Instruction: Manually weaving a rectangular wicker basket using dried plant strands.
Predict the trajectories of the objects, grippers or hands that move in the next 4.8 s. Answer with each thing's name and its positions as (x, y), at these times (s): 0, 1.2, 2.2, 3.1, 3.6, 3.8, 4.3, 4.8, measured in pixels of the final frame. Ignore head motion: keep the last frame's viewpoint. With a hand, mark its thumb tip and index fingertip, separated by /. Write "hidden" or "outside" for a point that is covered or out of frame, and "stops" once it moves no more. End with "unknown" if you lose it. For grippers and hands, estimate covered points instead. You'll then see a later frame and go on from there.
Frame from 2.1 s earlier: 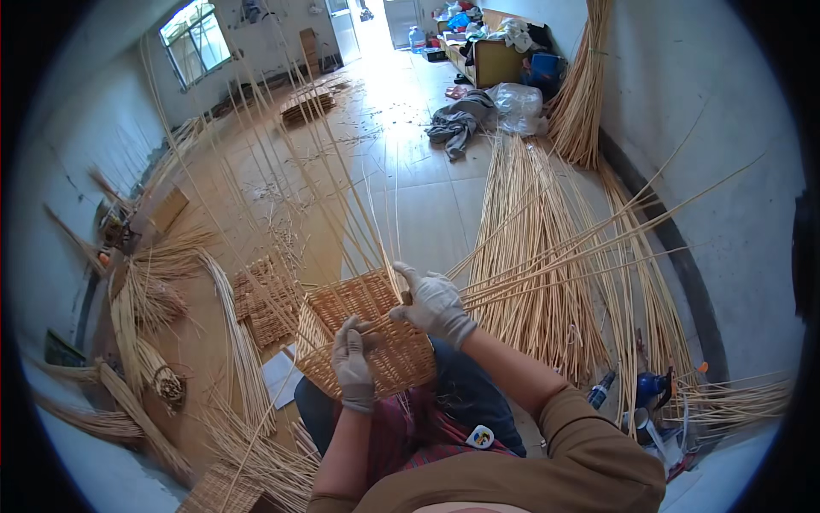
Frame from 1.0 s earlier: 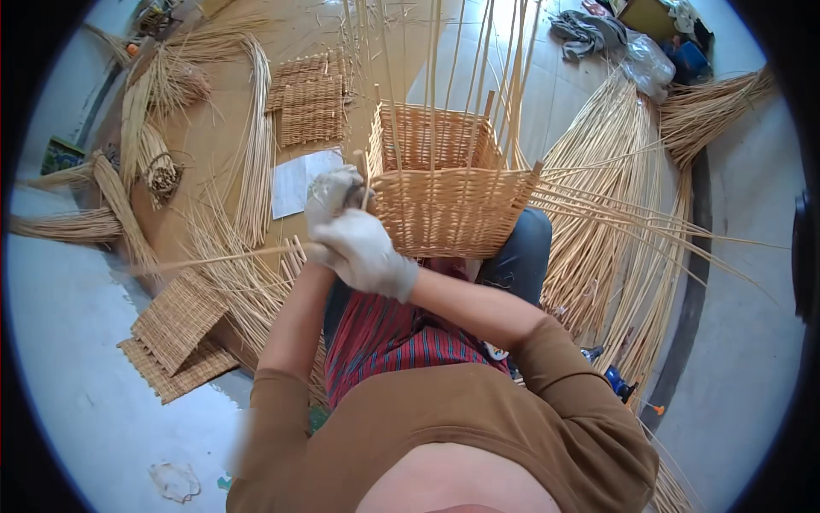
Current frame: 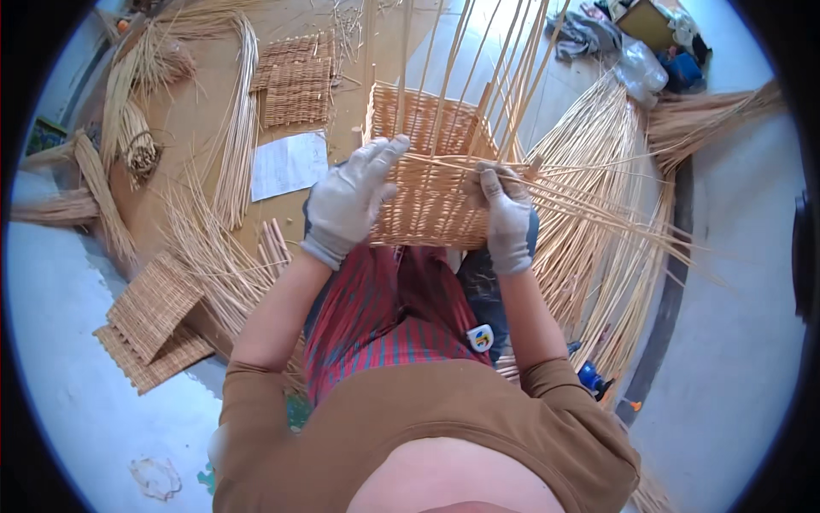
rectangular wicker basket: (429, 169) (424, 167) (362, 128) (425, 191) (416, 157) (400, 146) (411, 121) (417, 128)
left hand: (388, 190)/(395, 150) (454, 160)/(461, 142) (246, 90)/(252, 71) (252, 80)/(296, 71) (341, 113)/(344, 101) (329, 122)/(319, 108) (418, 111)/(408, 72) (430, 122)/(420, 86)
right hand: (488, 172)/(480, 168) (483, 137)/(483, 136) (410, 241)/(422, 236) (518, 209)/(530, 183) (499, 129)/(500, 135) (483, 108)/(476, 113) (467, 82)/(476, 84) (437, 104)/(449, 88)

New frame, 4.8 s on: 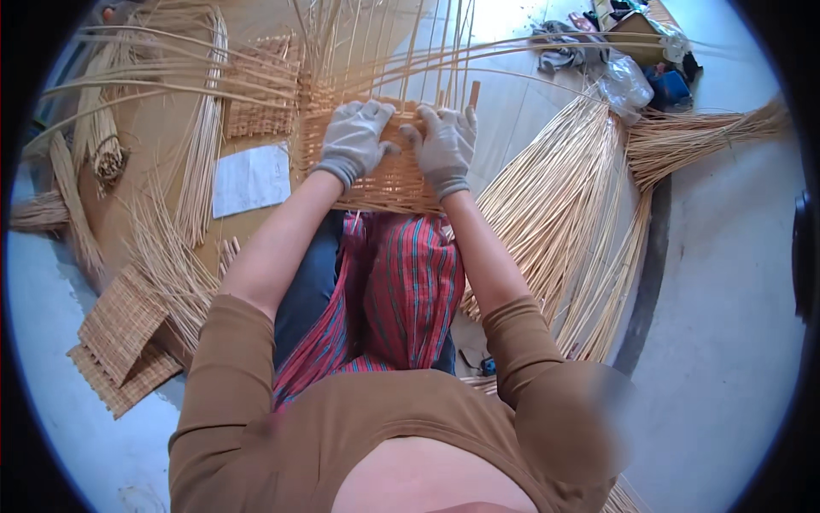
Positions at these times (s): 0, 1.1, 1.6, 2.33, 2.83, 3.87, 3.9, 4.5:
rectangular wicker basket: (382, 154) (366, 178) (380, 193) (371, 205) (376, 200) (372, 193) stops
left hand: (396, 147)/(388, 107) (276, 195)/(272, 167) (304, 210)/(296, 181) (289, 229)/(288, 205) (316, 230)/(314, 208) (311, 189)/(303, 200) stops
right hand: (404, 128)/(420, 110) (452, 168)/(442, 152) (463, 205)/(455, 194) (423, 183)/(413, 184) (415, 229)/(408, 234) (411, 249)/(389, 233) (412, 252)/(389, 235) (411, 207)/(407, 211)

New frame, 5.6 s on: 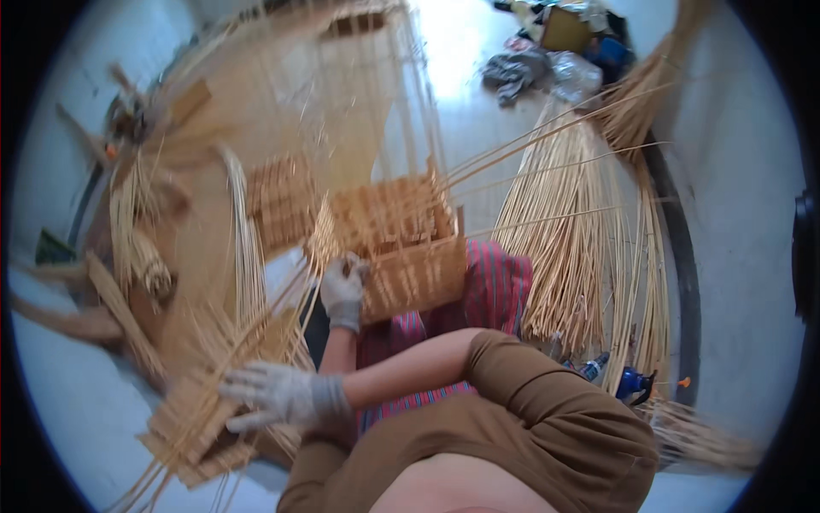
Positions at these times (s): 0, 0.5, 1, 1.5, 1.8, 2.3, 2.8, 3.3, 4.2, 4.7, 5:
left hand: (362, 267)/(355, 270) (373, 261)/(366, 262) (375, 262)/(366, 263) (372, 254)/(370, 261) (368, 251)/(367, 259) (366, 246)/(367, 257) (371, 241)/(363, 252) (404, 230)/(409, 246) (410, 234)/(390, 218) (300, 297)/(297, 295) (317, 314)/(318, 315)
right hand: (271, 425)/(231, 422) (375, 192)/(374, 183) (310, 193)/(302, 173) (432, 227)/(428, 221) (375, 204)/(374, 165) (354, 184)/(384, 130) (441, 262)/(430, 254) (486, 239)/(487, 237) (517, 220)/(503, 224) (414, 277)/(423, 267) (365, 342)/(359, 332)

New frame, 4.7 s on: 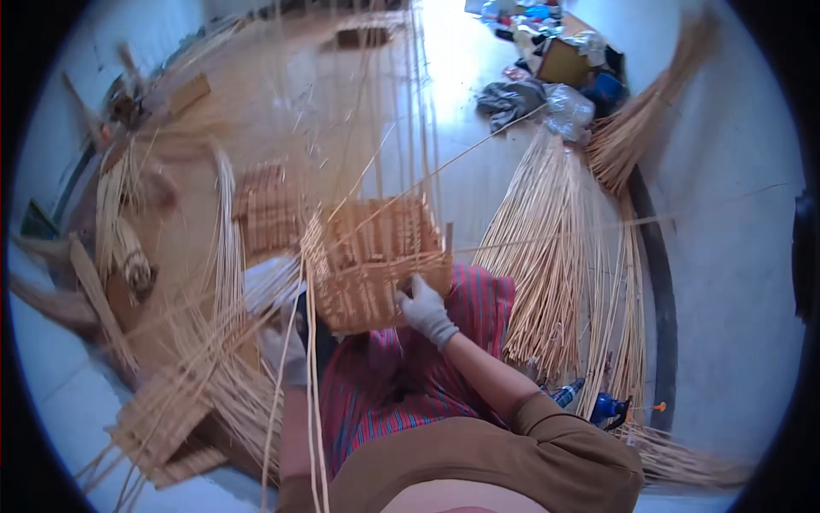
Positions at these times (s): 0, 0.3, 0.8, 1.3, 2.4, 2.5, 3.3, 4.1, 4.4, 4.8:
left hand: (283, 303)/(279, 301) (298, 322)/(299, 322) (270, 296)/(270, 273) (341, 283)/(318, 265) (336, 270)/(327, 257) (335, 270)/(325, 257) (381, 255)/(373, 253) (431, 246)/(420, 252) (401, 270)/(396, 261) (320, 291)/(306, 276)
right hand: (396, 293)/(405, 285) (346, 353)/(340, 343) (361, 355)/(372, 352) (417, 258)/(414, 249) (391, 238)/(404, 205) (406, 245)/(416, 217) (447, 222)/(447, 210) (463, 190)/(472, 151) (467, 239)/(468, 221) (317, 224)/(362, 219)

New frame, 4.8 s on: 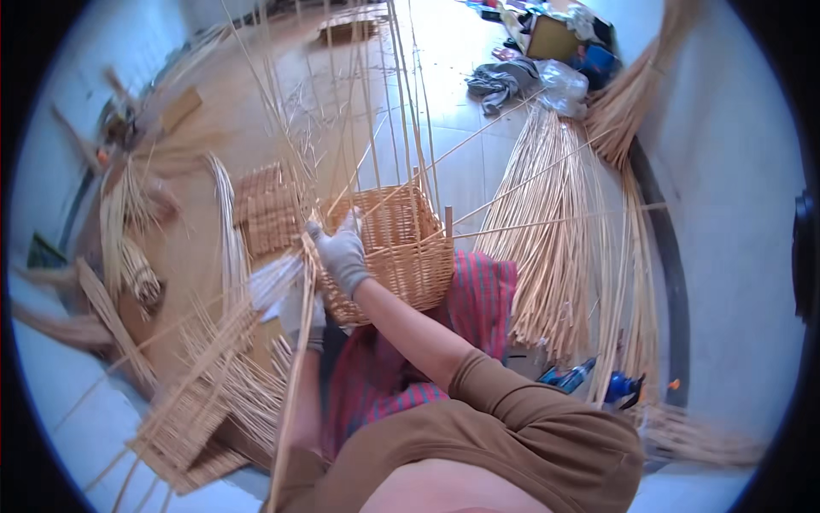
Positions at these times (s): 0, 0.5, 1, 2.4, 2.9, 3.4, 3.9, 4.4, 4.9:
rectangular wicker basket: (384, 254) (380, 254) (375, 257) (380, 256) (374, 256) (375, 257) (369, 260) stops
left hand: (321, 289)/(306, 275) (316, 288)/(305, 273) (317, 292)/(306, 277) (345, 234)/(320, 227) (400, 235)/(395, 253) (309, 290)/(302, 287) (306, 299)/(318, 309) (294, 317)/(296, 308) (271, 308)/(268, 281)
right hand: (310, 223)/(355, 214) (296, 201)/(308, 212) (394, 230)/(379, 248) (442, 228)/(448, 225) (452, 187)/(462, 165) (417, 230)/(420, 228) (321, 379)/(297, 370) (308, 393)/(291, 382) (390, 254)/(385, 262)

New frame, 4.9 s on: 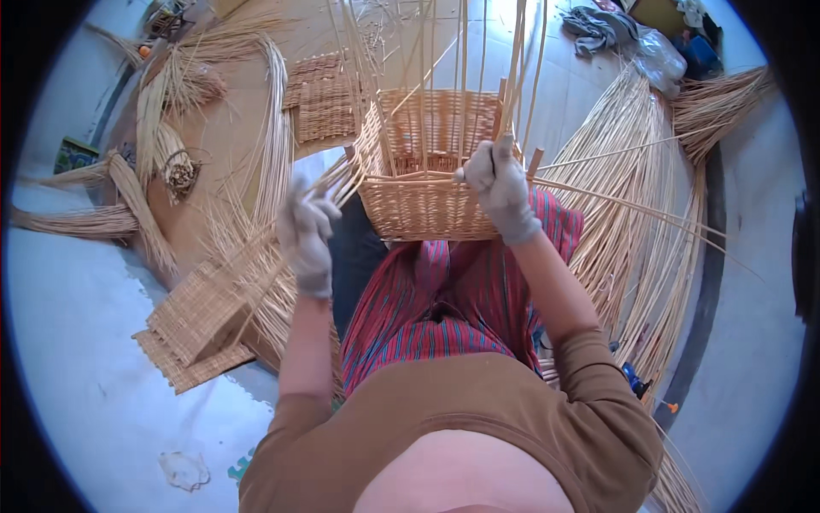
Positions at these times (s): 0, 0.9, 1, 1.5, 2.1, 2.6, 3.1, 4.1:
left hand: (311, 208)/(312, 175) (403, 164)/(375, 148) (398, 160)/(371, 147) (388, 152)/(369, 140) (435, 150)/(422, 149) (438, 148)/(432, 161) (450, 125)/(419, 119) (516, 188)/(510, 131)
right hand: (466, 172)/(457, 179) (420, 118)/(409, 97) (389, 74)/(380, 39) (399, 82)/(432, 38) (517, 179)/(520, 176) (479, 83)/(491, 45) (563, 167)/(561, 165) (598, 156)/(614, 131)

